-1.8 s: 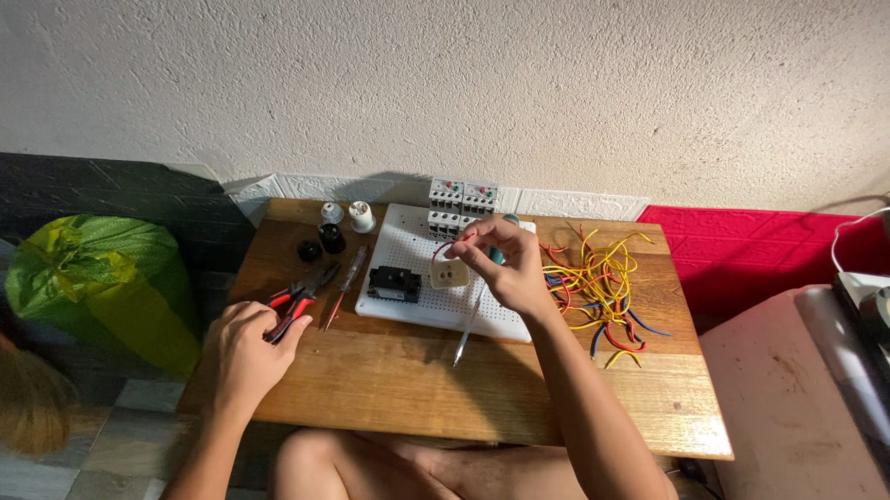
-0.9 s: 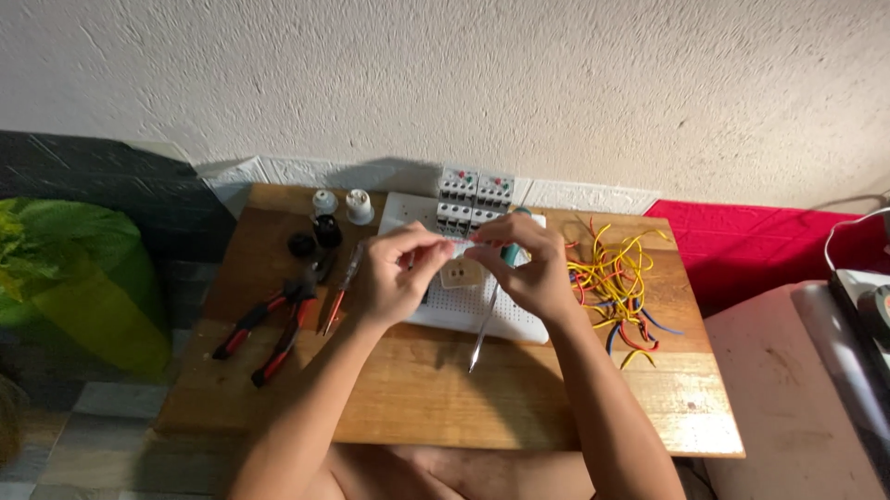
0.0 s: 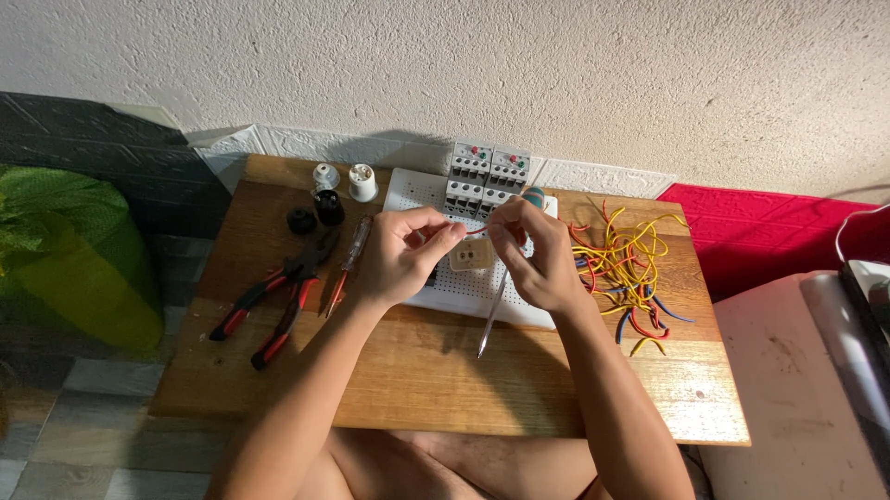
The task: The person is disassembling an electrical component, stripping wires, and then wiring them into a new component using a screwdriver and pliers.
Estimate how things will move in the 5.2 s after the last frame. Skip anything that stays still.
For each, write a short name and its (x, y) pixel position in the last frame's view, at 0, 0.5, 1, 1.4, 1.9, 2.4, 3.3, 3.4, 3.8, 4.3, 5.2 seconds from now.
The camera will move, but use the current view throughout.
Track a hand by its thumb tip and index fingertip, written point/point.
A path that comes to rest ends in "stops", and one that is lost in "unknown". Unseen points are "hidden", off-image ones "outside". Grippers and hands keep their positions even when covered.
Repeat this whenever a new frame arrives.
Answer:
left hand: (460, 229)/(458, 249) (460, 232)/(465, 244) (469, 237)/(466, 248) (473, 242)/(468, 256) (475, 252)/(469, 259) (479, 245)/(471, 253) (472, 250)/(468, 262) stops
right hand: (493, 226)/(489, 233) (494, 230)/(492, 238) (495, 230)/(491, 238) (495, 234)/(489, 242) (491, 241)/(488, 247) (495, 235)/(489, 241) (491, 247)/(489, 251) (491, 247)/(488, 252) (491, 244)/(486, 246) (502, 225)/(491, 212) (494, 225)/(482, 209)

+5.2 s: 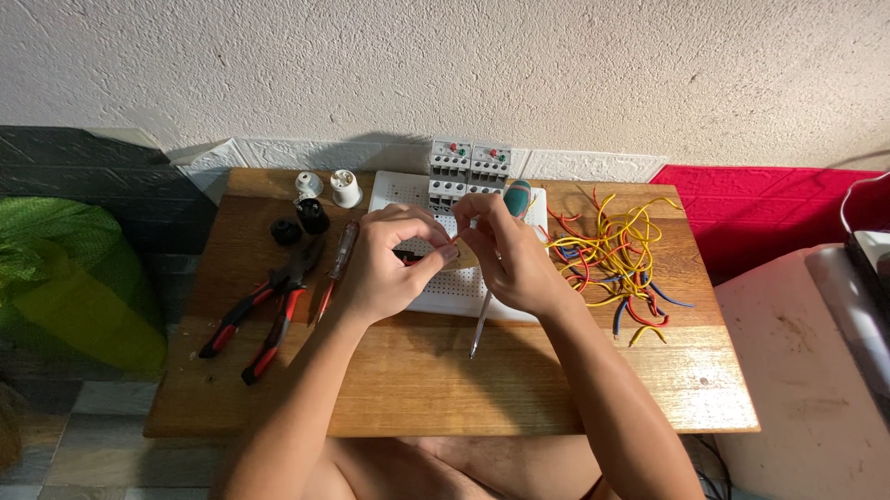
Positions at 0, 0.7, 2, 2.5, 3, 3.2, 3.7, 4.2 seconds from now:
short red wire: (453, 242) (442, 241) (450, 239) (449, 241) (438, 270) (434, 275) (428, 219) (432, 226)
green-handled screwdriver: (492, 281) (492, 281) (492, 281) (492, 281) (492, 281) (492, 281) (497, 261) (509, 264)
left hand: (448, 248)/(444, 258) (449, 236)/(447, 242) (445, 237)/(449, 247) (445, 238)/(447, 248) (446, 247)/(451, 253) (443, 233)/(451, 244) (422, 214)/(435, 230) (459, 270)/(433, 250)
right hand: (469, 227)/(454, 212) (475, 216)/(471, 219) (466, 236)/(463, 183) (465, 241)/(455, 181) (466, 236)/(454, 190) (481, 223)/(471, 197) (498, 212)/(522, 180) (501, 219)/(527, 174)

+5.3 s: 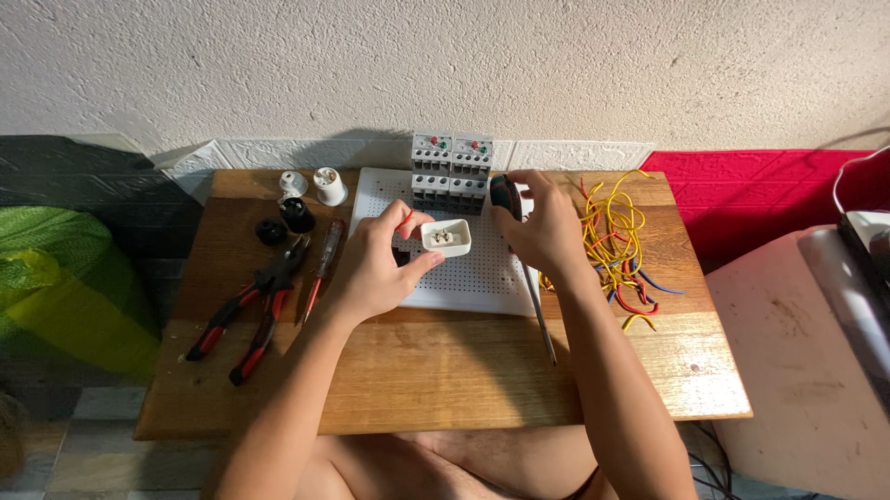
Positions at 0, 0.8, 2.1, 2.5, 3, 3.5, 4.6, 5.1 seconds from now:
short red wire: (409, 219) (387, 226) (421, 215) (417, 217) (418, 217) (417, 218) (415, 217) (423, 215)
beige electrical socket: (446, 237) (448, 210) (445, 203) (442, 209) (441, 211) (439, 211) stops
green-handled screwdriver: (523, 260) (508, 277) stops
left hand: (434, 257)/(406, 248) (429, 232)/(403, 236) (415, 214)/(421, 216) (415, 217)/(414, 225) (414, 219)/(416, 223) (415, 220)/(415, 225) (420, 221)/(418, 224) (420, 223)/(399, 222)
right hand: (497, 216)/(509, 179) (446, 227)/(452, 188) (441, 216)/(449, 184) (440, 227)/(445, 189) (439, 229)/(442, 192) (439, 229)/(442, 193) (432, 227)/(444, 193) (429, 228)/(443, 192)

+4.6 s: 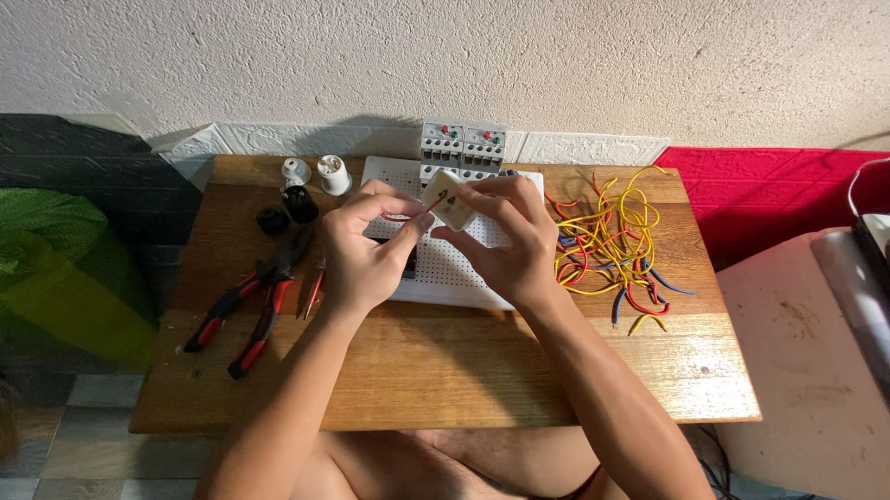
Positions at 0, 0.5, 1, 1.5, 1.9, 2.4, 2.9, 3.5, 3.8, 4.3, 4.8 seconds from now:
short red wire: (424, 211) (432, 209) (430, 206) (431, 207) (439, 202) (442, 212) (434, 217) (438, 238) (445, 253) (448, 253) (456, 250)
beige electrical socket: (449, 200) (449, 202) (452, 199) (456, 195) (459, 196) (455, 202) (447, 209) (447, 230) (453, 247) (450, 246) (457, 245)
green-handled screwdriver: (530, 281) (530, 281) (530, 281) (530, 281) (530, 281) (530, 281) (530, 281) (530, 281) (505, 261) (560, 203) (623, 193)
left hand: (429, 215)/(427, 219) (429, 217)/(407, 216) (430, 210)/(412, 206) (427, 212)/(425, 203) (430, 208)/(394, 170) (442, 228)/(424, 183) (438, 228)/(420, 178) (443, 248)/(443, 202) (448, 268)/(457, 219) (449, 263)/(451, 206) (461, 260)/(459, 205)
right hand: (441, 222)/(456, 187) (439, 223)/(456, 186) (439, 226)/(466, 182) (439, 224)/(471, 175) (445, 224)/(476, 173) (443, 232)/(471, 182) (433, 237)/(451, 193) (561, 158)/(572, 137) (485, 220)/(513, 186) (645, 163)/(711, 76) (681, 177)/(787, 129)

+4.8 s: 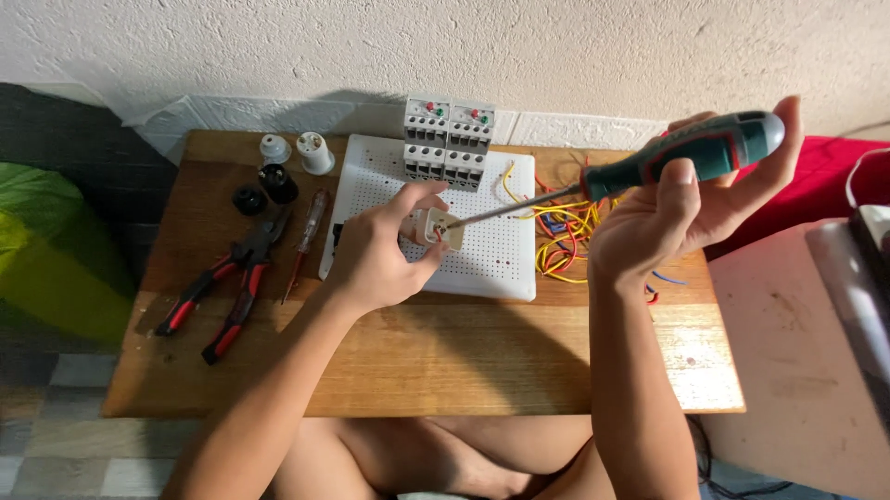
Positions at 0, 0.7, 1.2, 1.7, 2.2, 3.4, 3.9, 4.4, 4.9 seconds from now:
green-handled screwdriver: (605, 182) (592, 186) (584, 183) (597, 184) (596, 183) (593, 176) (588, 175) (587, 168) (584, 164)
left hand: (444, 244)/(443, 187) (447, 246)/(447, 193) (451, 248)/(458, 198) (447, 240)/(451, 193) (449, 240)/(449, 193) (446, 238)/(448, 193) (441, 234)/(442, 187) stops
right hand: (679, 164)/(796, 116) (659, 170)/(768, 123) (652, 165)/(754, 118) (667, 168)/(777, 126) (664, 169)/(776, 127) (656, 150)/(760, 112) (645, 149)/(770, 111) (689, 146)/(750, 106) (693, 154)/(748, 97)

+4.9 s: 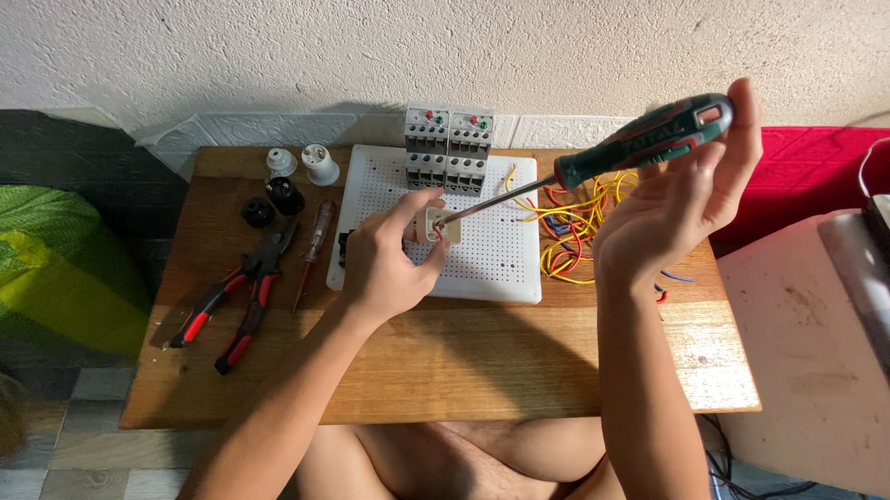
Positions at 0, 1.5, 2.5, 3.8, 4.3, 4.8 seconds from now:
right hand: (693, 151)/(746, 91) (696, 141)/(738, 91) (685, 153)/(743, 86) (703, 152)/(738, 97) (689, 142)/(739, 96) (665, 137)/(739, 98)

